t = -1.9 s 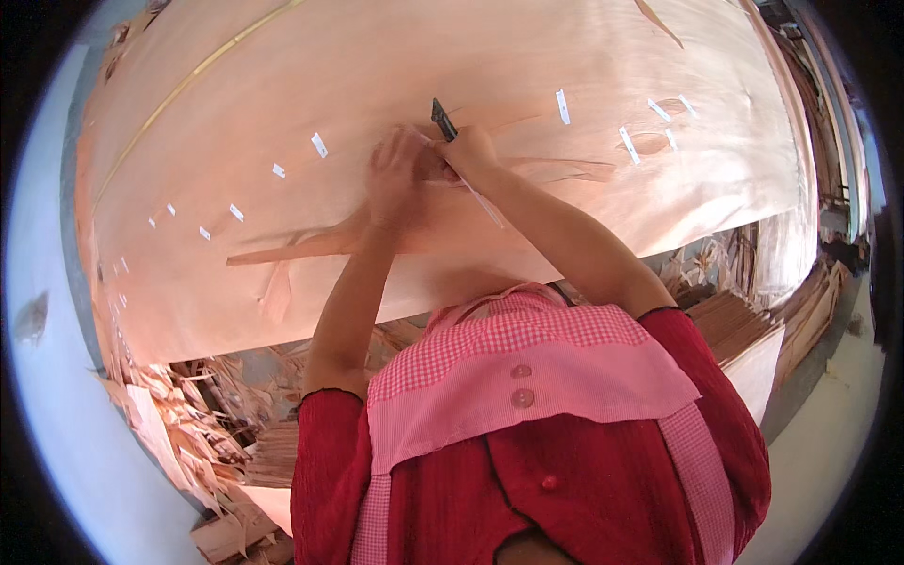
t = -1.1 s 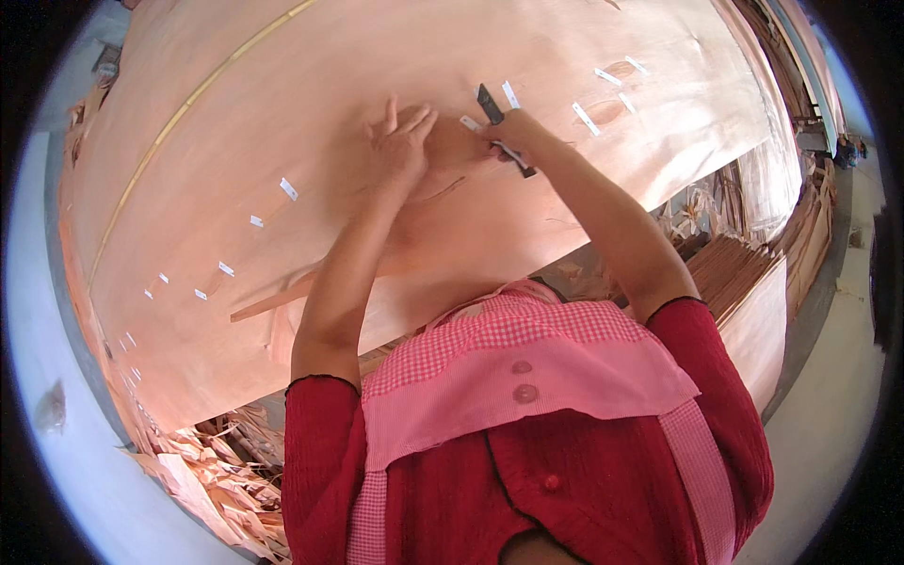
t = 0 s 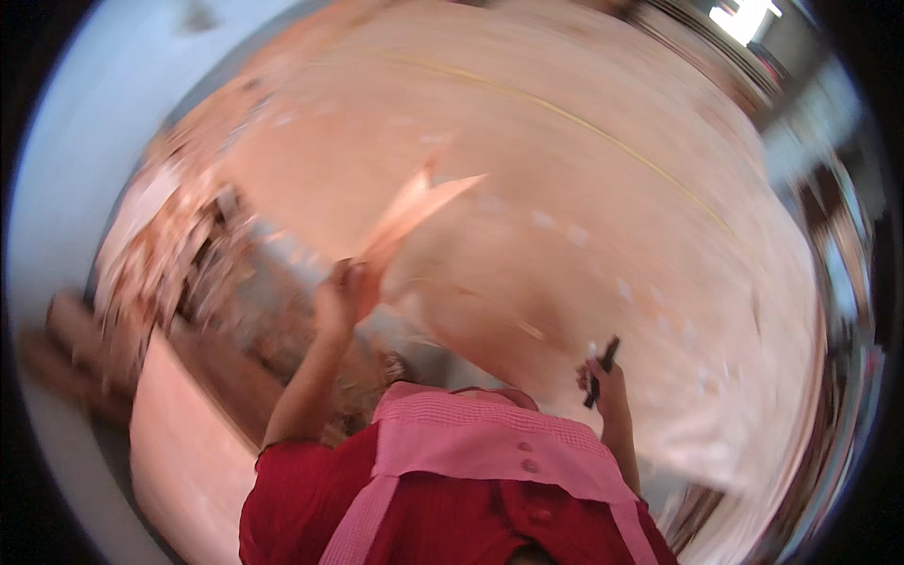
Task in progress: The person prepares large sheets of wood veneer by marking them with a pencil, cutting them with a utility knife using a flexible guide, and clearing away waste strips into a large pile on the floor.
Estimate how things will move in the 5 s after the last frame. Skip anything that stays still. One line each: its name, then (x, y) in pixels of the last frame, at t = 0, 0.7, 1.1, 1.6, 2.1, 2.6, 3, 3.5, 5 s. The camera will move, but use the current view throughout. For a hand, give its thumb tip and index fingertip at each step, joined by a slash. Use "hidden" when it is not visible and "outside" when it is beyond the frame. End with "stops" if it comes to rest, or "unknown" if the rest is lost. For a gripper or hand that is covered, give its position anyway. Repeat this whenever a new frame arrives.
black utility knife: (602, 371) (180, 285) (168, 312) (166, 288) (166, 278) (166, 270) (203, 196) (256, 164) (418, 86)
long narrow veneer strip: (403, 226) (144, 336) (150, 350) (162, 287) (155, 269) (144, 289) (162, 198) (171, 133) hidden
large veneer sheet with taped patches: (551, 191) (551, 191) (551, 191) (551, 191) (551, 191) (551, 191) (551, 191) (551, 191) (494, 181)
long bamboo pole: (579, 124) (579, 124) (579, 124) (579, 124) (579, 124) (579, 124) (579, 124) (579, 124) (526, 148)
left hand: (362, 268)/(361, 269) (159, 347)/(158, 349) (151, 359)/(155, 354) outside outside (171, 325)/(168, 322) (164, 232)/(165, 233) (179, 141)/(176, 130) (420, 37)/(426, 36)
right hand: (590, 355)/(586, 361) (182, 301)/(177, 302) (165, 327)/(169, 324) (165, 297)/(169, 295) (164, 295)/(168, 292) (162, 277)/(165, 278) (197, 194)/(200, 197) (260, 153)/(259, 156) (407, 87)/(404, 96)

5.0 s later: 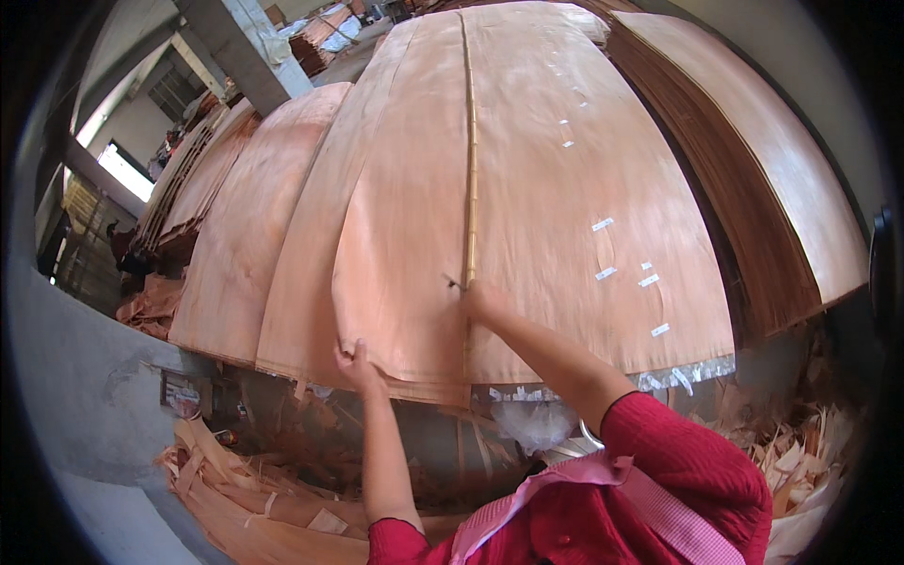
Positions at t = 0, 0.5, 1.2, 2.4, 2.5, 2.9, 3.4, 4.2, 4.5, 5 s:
black utility knife: (458, 285) (576, 286) (560, 272) (649, 326) (674, 321) (816, 305) (874, 264) hidden hidden (868, 261)
large veneer sheet with taped patches: (508, 177) (564, 158) (606, 187) (648, 168) (664, 167) (765, 194) (843, 179) (857, 178) (853, 183) (836, 184)
long bamboo pole: (472, 155) (513, 34) (543, 323) (678, 419) (706, 410) (834, 357) hidden hidden hidden hidden
left hand: (362, 336)/(355, 332) (500, 375)/(482, 372) (483, 384)/(475, 381) (610, 340)/(576, 313) (633, 284)/(595, 265) (786, 247)/(769, 212) (858, 213)/(853, 186) unknown
right hand: (465, 301)/(477, 302) (553, 286)/(555, 292) (526, 270)/(530, 286) (632, 324)/(628, 330) (659, 322)/(659, 327) (809, 296)/(807, 300) (872, 254)/(872, 258) unknown

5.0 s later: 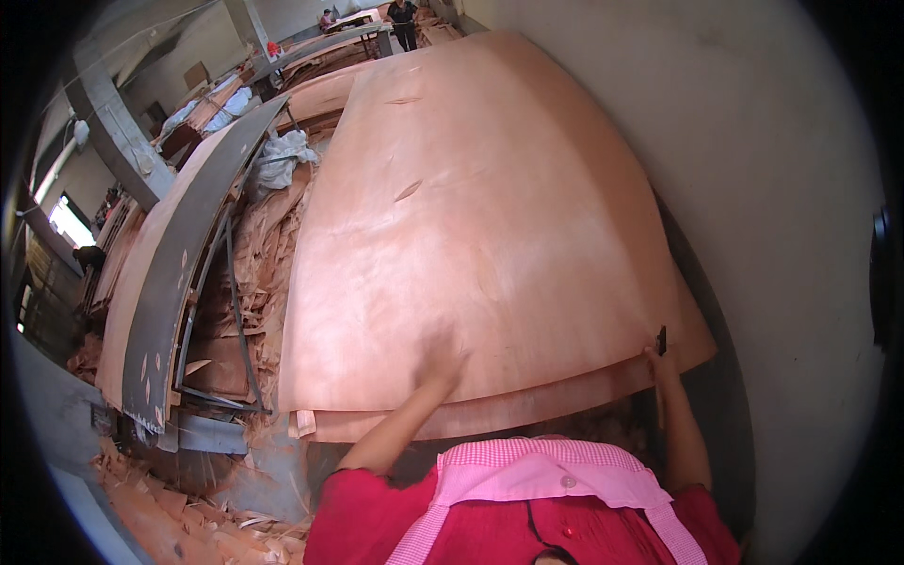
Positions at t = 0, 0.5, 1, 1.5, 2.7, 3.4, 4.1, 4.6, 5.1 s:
black utility knife: (661, 346) (653, 346) (651, 365) (630, 337) (645, 372) (666, 373) (650, 378) (663, 382) (663, 386)
large veneer sheet with taped patches: (473, 226) (465, 241) (474, 242) (512, 274) (482, 319) (464, 247) (477, 245) (454, 300) (488, 295)
left hand: (475, 356)/(457, 325) (361, 412)/(338, 413) (339, 419)/(324, 410) (328, 396)/(322, 393) (342, 433)/(330, 429) (357, 422)/(346, 422) (345, 425)/(340, 421) (361, 435)/(348, 446) (357, 415)/(339, 416)
right hand: (645, 350)/(650, 344) (641, 347)/(651, 344) (641, 364)/(647, 357) (625, 342)/(635, 330) (640, 373)/(653, 358) (659, 374)/(668, 364) (644, 378)/(654, 365) (656, 383)/(664, 369) (655, 388)/(666, 374)

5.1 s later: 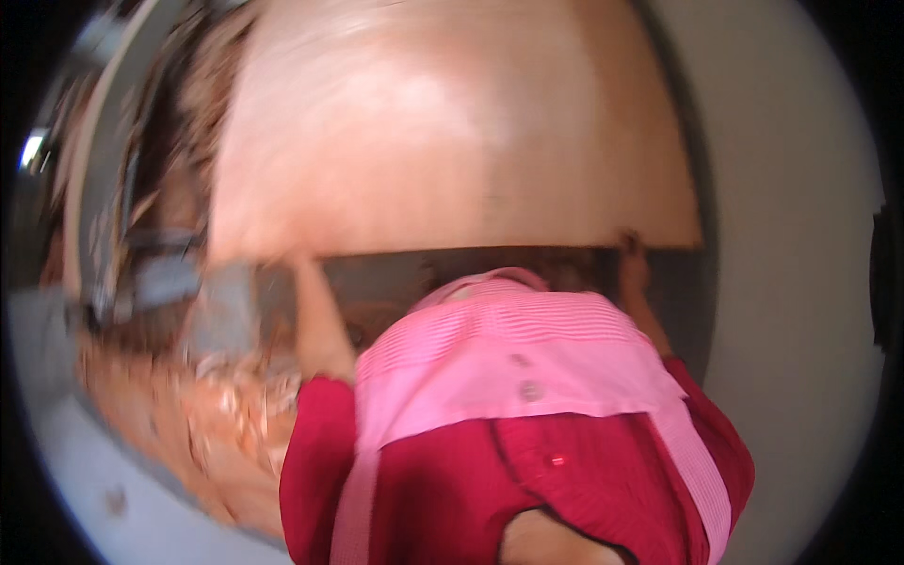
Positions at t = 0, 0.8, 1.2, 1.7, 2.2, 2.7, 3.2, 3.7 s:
black utility knife: (630, 246) (684, 318) (477, 230) (181, 234) (102, 279) (84, 306) stops
large veneer sheet with taped patches: (445, 92) outside stops
long bamboo pole: hidden (683, 112) (385, 5) (114, 182) (69, 256) (67, 307) (66, 300) (65, 286)
large veneer sheet with splits and knots: (69, 194) (69, 194) (69, 194) (69, 194) (69, 194) (69, 194) (97, 253) (94, 245)
left hand: (286, 233)/(269, 237) (383, 252)/(381, 223) (259, 326)/(248, 287) unknown
right hand: (621, 245)/(635, 235) (675, 306)/(681, 313) (455, 224)/(459, 230) (171, 232)/(176, 234) (97, 280)/(100, 283) (85, 314)/(86, 310) (84, 304)/(82, 305) (87, 307)/(90, 306)

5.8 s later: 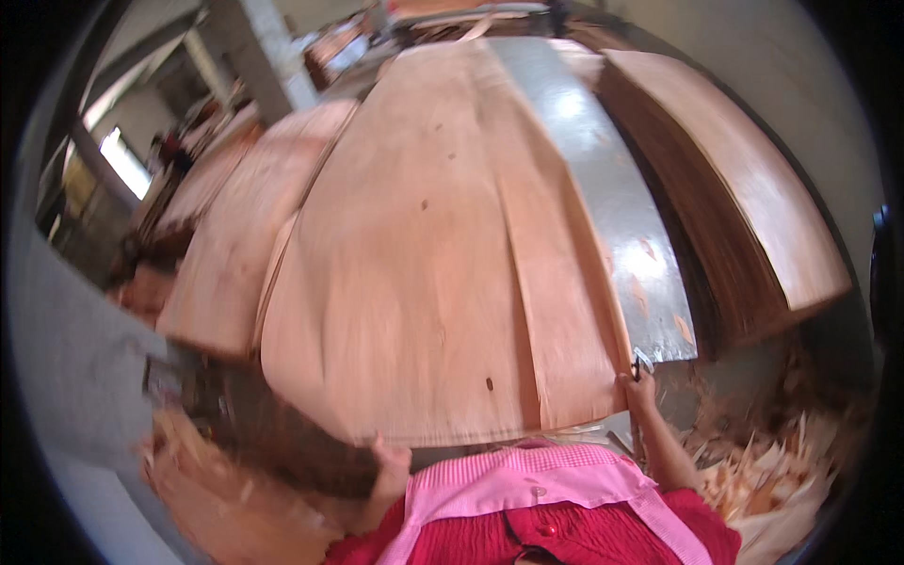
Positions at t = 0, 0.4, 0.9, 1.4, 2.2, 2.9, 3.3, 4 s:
black utility knife: (637, 373) (642, 362) (646, 350) (619, 366) (672, 332) (703, 395) (676, 322) (654, 369)
long bamboo pole: (636, 438) hidden hidden hidden hidden hidden (659, 276) (671, 329)
large veneer sheet with splits and knots: (445, 233) (439, 267) (399, 284) (359, 282) (402, 253) (490, 263) (498, 248) (491, 272)
left hand: (379, 424)/(387, 412) (310, 432)/(326, 435) (300, 413)/(300, 412) (243, 393)/(234, 399) (234, 379)/(220, 374) (289, 425)/(275, 418) (393, 346)/(367, 331) (416, 352)/(398, 333)
right hand: (623, 373)/(625, 373) (625, 368)/(626, 368) (633, 354)/(634, 359) (602, 372)/(603, 372) (658, 340)/(661, 345) (691, 395)/(691, 397) (661, 322)/(667, 329) (646, 370)/(646, 371)

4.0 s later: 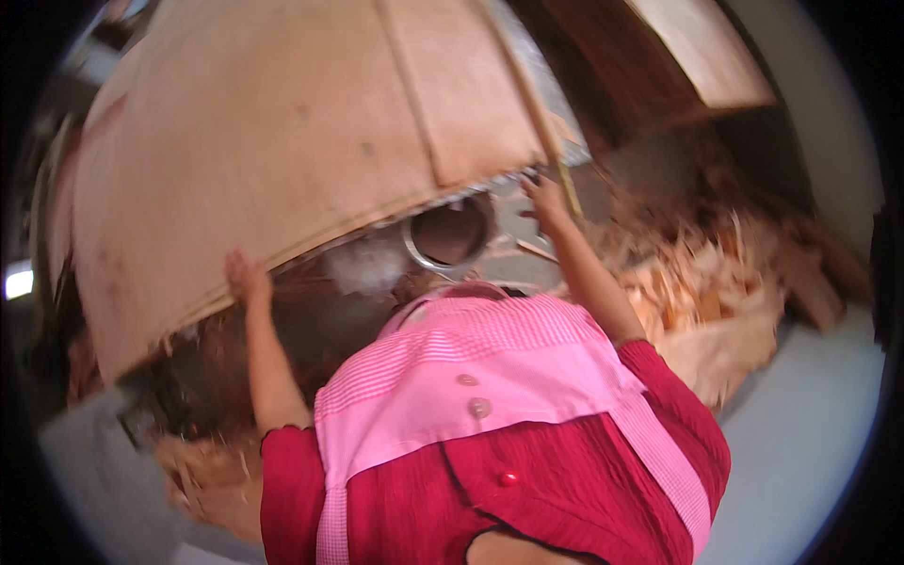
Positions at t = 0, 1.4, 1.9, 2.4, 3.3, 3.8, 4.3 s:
black utility knife: (534, 178) (194, 242) (192, 176) (181, 126) (169, 114) (164, 118) (168, 167)
large veneer sheet with splits and knots: (311, 127) (340, 102) stops
small white tape piece: hidden hidden (164, 186) (155, 161) (145, 125) (156, 127) (143, 132)
left hand: (262, 259)/(238, 250) (183, 258)/(178, 244) (165, 205)/(159, 187) (163, 139)/(163, 132) (162, 137)/(159, 130) (164, 135)/(167, 131) (171, 206)/(165, 193)
right hand: (523, 182)/(525, 182) (182, 246)/(190, 248) (180, 187)/(186, 184) (171, 133)/(177, 134) (159, 120)/(162, 123) (170, 112)/(174, 111) (163, 180)/(169, 178)

